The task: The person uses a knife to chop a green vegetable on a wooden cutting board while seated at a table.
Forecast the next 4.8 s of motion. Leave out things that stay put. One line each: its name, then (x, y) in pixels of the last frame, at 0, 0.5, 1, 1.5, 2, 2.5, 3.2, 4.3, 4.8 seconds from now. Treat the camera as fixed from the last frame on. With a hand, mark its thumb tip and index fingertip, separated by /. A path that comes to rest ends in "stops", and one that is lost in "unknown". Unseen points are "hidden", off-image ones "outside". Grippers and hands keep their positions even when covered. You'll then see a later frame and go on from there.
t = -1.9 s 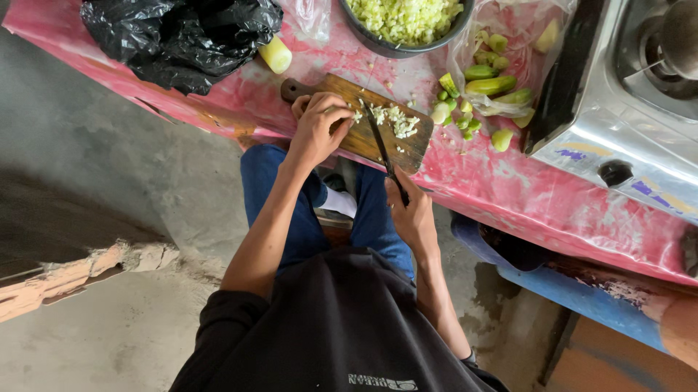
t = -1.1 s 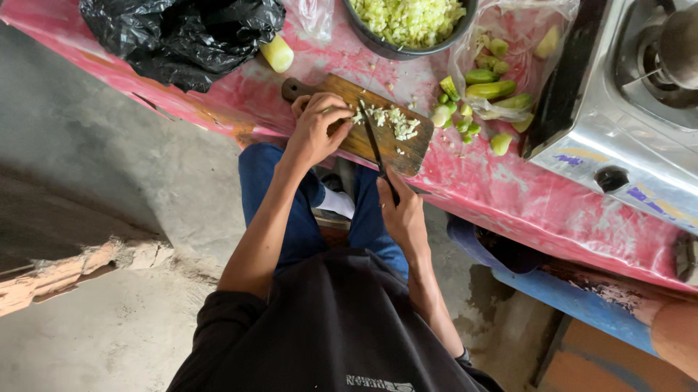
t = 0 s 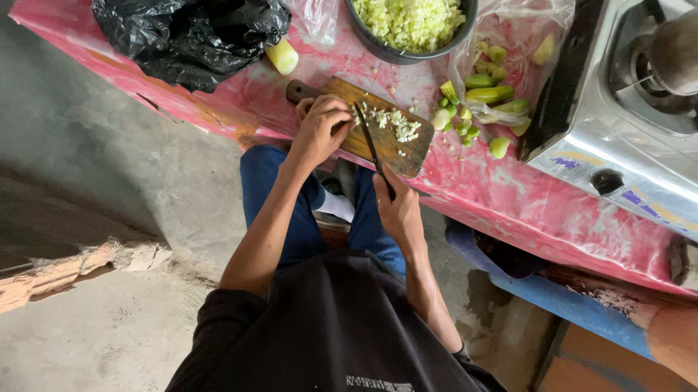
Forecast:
black-handled knife: (374, 152) (376, 150) (372, 150) (376, 154) (379, 156) (375, 151) (368, 152) (405, 169) (386, 166)
stack of cucumber slices: hidden hidden hidden hidden hidden (326, 106) (326, 106) (326, 106) (355, 127)
left hand: (352, 124)/(350, 120) (354, 126)/(353, 118) (353, 123)/(352, 121) (352, 124)/(350, 121) (354, 123)/(352, 120) (351, 124)/(350, 122) (350, 123)/(347, 121) (363, 129)/(368, 122) (347, 136)/(348, 113)
right hand: (378, 176)/(385, 164) (381, 173)/(385, 158) (373, 175)/(381, 157) (380, 178)/(387, 161) (383, 180)/(388, 165) (378, 172)/(383, 158) (371, 175)/(379, 159) (406, 197)/(410, 179) (389, 197)/(396, 173)

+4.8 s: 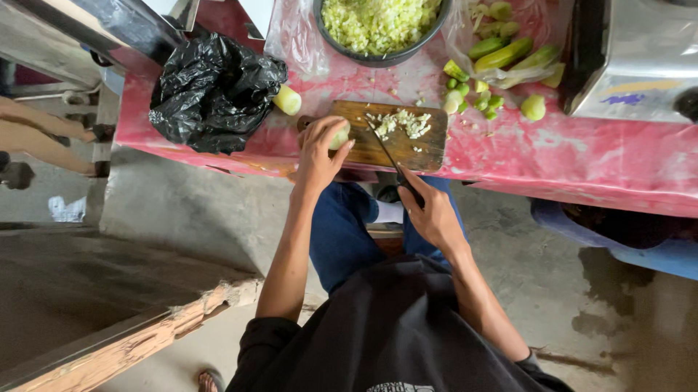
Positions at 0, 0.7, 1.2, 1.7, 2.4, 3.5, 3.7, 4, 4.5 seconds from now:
black-handled knife: (393, 161) (401, 164) (384, 151) (392, 157) (381, 159) (408, 146) (410, 135) (412, 128) (417, 121)
stack of cucumber slices: (337, 134) (338, 130) (340, 131) (336, 128) (300, 118) (316, 118) (312, 120) (309, 117) (310, 111)
pile of diced cucumber: (405, 123) (408, 127) (392, 112) stops
left hand: (351, 142)/(345, 121) (346, 138)/(343, 126) (350, 138)/(347, 125) (345, 137)/(343, 125) (351, 142)/(368, 115) (312, 114)/(312, 103) (311, 125)/(301, 107) (316, 128)/(300, 109) (317, 122)/(300, 106)
right hand: (402, 192)/(405, 166) (402, 191)/(408, 171) (386, 173)/(391, 153) (397, 188)/(399, 172) (392, 184)/(387, 166) (414, 172)/(410, 156) (417, 166)/(415, 150) (419, 158)/(417, 141) (425, 151)/(421, 131)

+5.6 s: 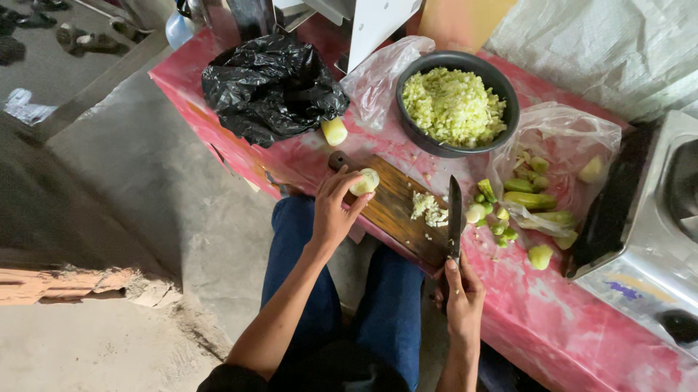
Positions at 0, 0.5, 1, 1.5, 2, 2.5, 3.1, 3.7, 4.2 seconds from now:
black-handled knife: (454, 226) (436, 239) (422, 241) (422, 235) (426, 237) (421, 237) (419, 228) stops
stack of cucumber slices: (364, 182) (370, 184) (374, 184) (378, 181) (373, 174) stops
cucumber slice: hidden hidden hidden (389, 186) (407, 203) stops
left hand: (369, 194)/(360, 177) (379, 197)/(371, 183) (386, 197)/(381, 181) (395, 199)/(390, 183) (405, 215)/(406, 193) (404, 213)/(404, 195) stops
right hand: (450, 262)/(449, 245) (430, 269)/(438, 250) (416, 270)/(428, 252) (418, 263)/(428, 245) (421, 266)/(432, 249) (417, 266)/(427, 247) (414, 258)/(425, 236) stops

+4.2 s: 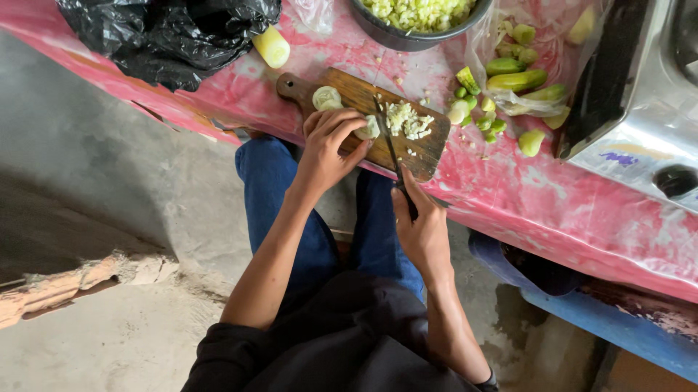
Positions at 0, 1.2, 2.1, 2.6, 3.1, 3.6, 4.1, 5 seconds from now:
black-handled knife: (394, 158) (386, 153) (381, 157) (392, 151) (375, 149) (376, 155) (381, 147) (384, 159)
left hand: (368, 141)/(363, 122) (365, 138)/(359, 126) (364, 141)/(357, 128) (362, 144)/(355, 126) (361, 142)/(353, 132) (360, 140)/(353, 134) (361, 137)/(356, 131) (365, 136)/(361, 132)
right hand: (395, 190)/(404, 164) (391, 190)/(402, 167) (385, 191)/(395, 165) (394, 185)/(405, 159) (380, 182)/(389, 158) (382, 192)/(391, 164) (385, 180)/(395, 161) (382, 191)/(389, 210)

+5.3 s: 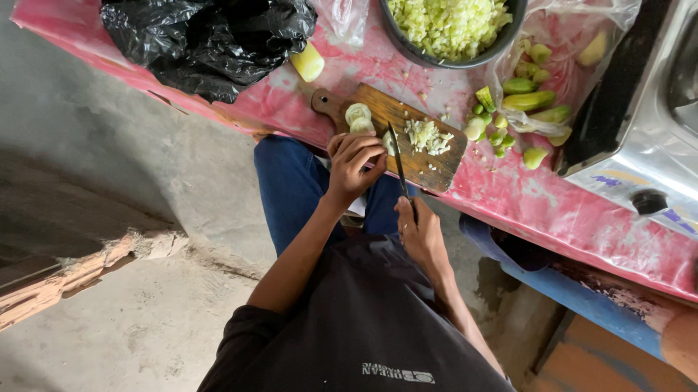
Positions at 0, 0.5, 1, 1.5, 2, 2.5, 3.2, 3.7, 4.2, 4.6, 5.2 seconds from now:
black-handled knife: (400, 170) (396, 167) (403, 163) (396, 166) (401, 162) (394, 168) (392, 161) (399, 165) (400, 179) (404, 189) (428, 167)
left hand: (384, 153)/(381, 151) (385, 155)/(382, 153) (385, 155)/(382, 153) (385, 155)/(383, 153) (383, 158)/(381, 151) (381, 157)/(380, 151) (380, 155)/(380, 145) (382, 166)/(387, 144) (400, 160)/(396, 145) (405, 170)/(400, 154) (405, 162)/(408, 146)
right hand: (402, 198)/(397, 212) (401, 196)/(401, 212) (405, 189)/(402, 209) (399, 195)/(399, 216) (404, 189)/(401, 209) (398, 194)/(396, 218) (394, 188)/(395, 209) (401, 193)/(402, 205) (398, 200)/(406, 206) (398, 199)/(404, 201) (427, 197)/(414, 207)

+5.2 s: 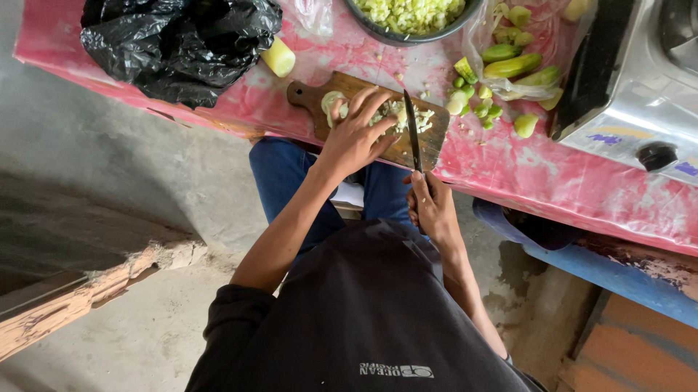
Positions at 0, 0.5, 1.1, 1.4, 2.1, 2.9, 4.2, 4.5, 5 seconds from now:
black-handled knife: (414, 142) (404, 145) (414, 144) (403, 144) (404, 154) (404, 146) (395, 148) (406, 146) (404, 147)
cucumber slice: (382, 118) (375, 118) (381, 117) (378, 118) (377, 119) (378, 118) (367, 119) (370, 118) (374, 118)
left hand: (392, 140)/(393, 123) (384, 141)/(381, 125) (385, 134)/(385, 123) (385, 134)/(383, 127) (383, 126)/(381, 124) (385, 129)/(384, 120) (378, 122)/(375, 119) (376, 121)/(370, 111) (379, 129)/(377, 122)
right hand: (416, 172)/(406, 185) (408, 176)/(401, 189) (416, 172)/(407, 187) (411, 170)/(403, 186) (407, 183)/(401, 198) (407, 175)/(403, 192) (401, 175)/(398, 195) (408, 172)/(403, 190) (407, 176)/(404, 195)

